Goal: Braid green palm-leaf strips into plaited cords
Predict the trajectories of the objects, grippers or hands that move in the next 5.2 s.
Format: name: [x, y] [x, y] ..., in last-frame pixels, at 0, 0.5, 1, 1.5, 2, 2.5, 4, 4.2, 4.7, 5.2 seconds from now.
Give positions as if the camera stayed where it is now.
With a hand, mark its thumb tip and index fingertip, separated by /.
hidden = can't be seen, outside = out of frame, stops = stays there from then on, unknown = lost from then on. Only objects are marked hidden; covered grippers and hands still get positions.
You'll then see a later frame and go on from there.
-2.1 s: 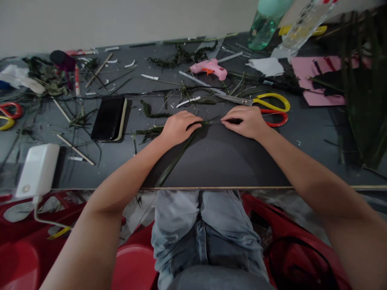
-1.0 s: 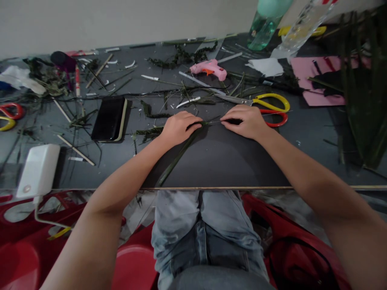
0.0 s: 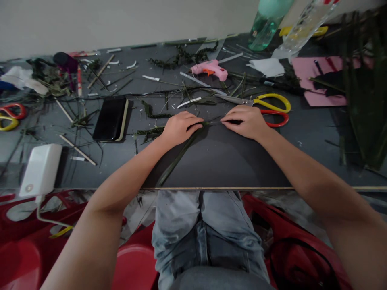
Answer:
braided green palm-leaf cord with loose ends: [193, 136] [194, 136] [194, 136] [194, 136] [193, 136] [193, 136] [194, 135] [194, 135] [191, 125] [196, 152]
left hand: [201, 125]/[204, 122] [201, 125]/[203, 122] [202, 125]/[203, 122] [201, 125]/[203, 121] [201, 126]/[203, 121] [201, 124]/[203, 121] [202, 125]/[203, 122] [202, 125]/[203, 121] [202, 113]/[202, 110] [212, 121]/[210, 120]
right hand: [223, 121]/[219, 123] [223, 122]/[220, 122] [224, 122]/[221, 123] [223, 122]/[220, 123] [224, 122]/[221, 123] [223, 121]/[221, 123] [223, 121]/[221, 124] [223, 121]/[222, 124] [239, 104]/[239, 88] [234, 100]/[234, 115]

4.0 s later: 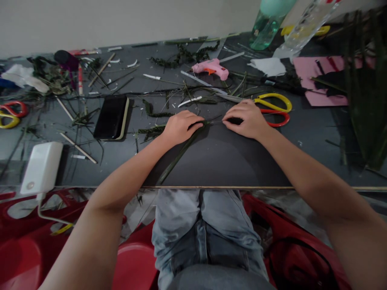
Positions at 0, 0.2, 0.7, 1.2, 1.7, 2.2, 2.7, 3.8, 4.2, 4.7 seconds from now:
braided green palm-leaf cord with loose ends: [194, 135] [194, 134] [192, 124] [197, 151] [201, 157] [202, 162] [208, 163] [211, 159] stops
left hand: [202, 124]/[204, 121] [202, 124]/[204, 121] [202, 112]/[203, 109] [213, 120]/[210, 119] [224, 132]/[217, 128] [222, 133]/[221, 130] [214, 127]/[213, 126] [216, 125]/[213, 123] stops
right hand: [224, 121]/[222, 123] [223, 121]/[222, 123] [239, 103]/[240, 88] [235, 99]/[235, 114] [240, 90]/[241, 109] [225, 86]/[226, 102] [212, 99]/[210, 102] [213, 99]/[214, 101] [212, 101]/[213, 101] [212, 103]/[213, 97]

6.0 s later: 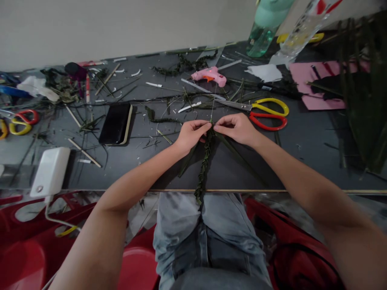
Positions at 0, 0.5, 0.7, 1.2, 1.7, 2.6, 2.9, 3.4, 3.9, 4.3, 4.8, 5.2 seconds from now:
left hand: [211, 124]/[214, 125] [213, 127]/[215, 127] [218, 134]/[221, 128] [217, 133]/[219, 127] stops
right hand: [211, 130]/[214, 131] [214, 114]/[216, 123] [214, 113]/[216, 120] [218, 109]/[220, 117] [221, 110]/[222, 119] [221, 127]/[216, 124] [221, 126]/[216, 125] [222, 126]/[218, 127] [227, 120]/[229, 120] [228, 117]/[230, 116] [231, 114]/[232, 115] [246, 93]/[247, 99]

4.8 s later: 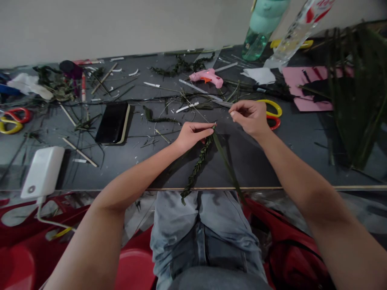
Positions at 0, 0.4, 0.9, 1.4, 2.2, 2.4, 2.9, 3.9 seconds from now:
left hand: [214, 132]/[216, 125] [214, 131]/[216, 125] [214, 130]/[216, 125] [214, 130]/[216, 125] [213, 129]/[215, 126] [213, 129]/[215, 126] [214, 129]/[215, 126] [209, 125]/[210, 124]
right hand: [228, 114]/[229, 115] [242, 94]/[243, 101] [248, 91]/[242, 95] [242, 92]/[241, 96] [222, 114]/[224, 110] [215, 128]/[218, 125] [224, 111]/[232, 115] [208, 126]/[217, 133]

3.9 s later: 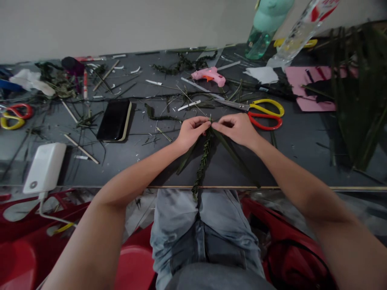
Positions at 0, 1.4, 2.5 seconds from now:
left hand: [211, 123]/[212, 122] [214, 122]/[215, 109] [213, 122]/[212, 121]

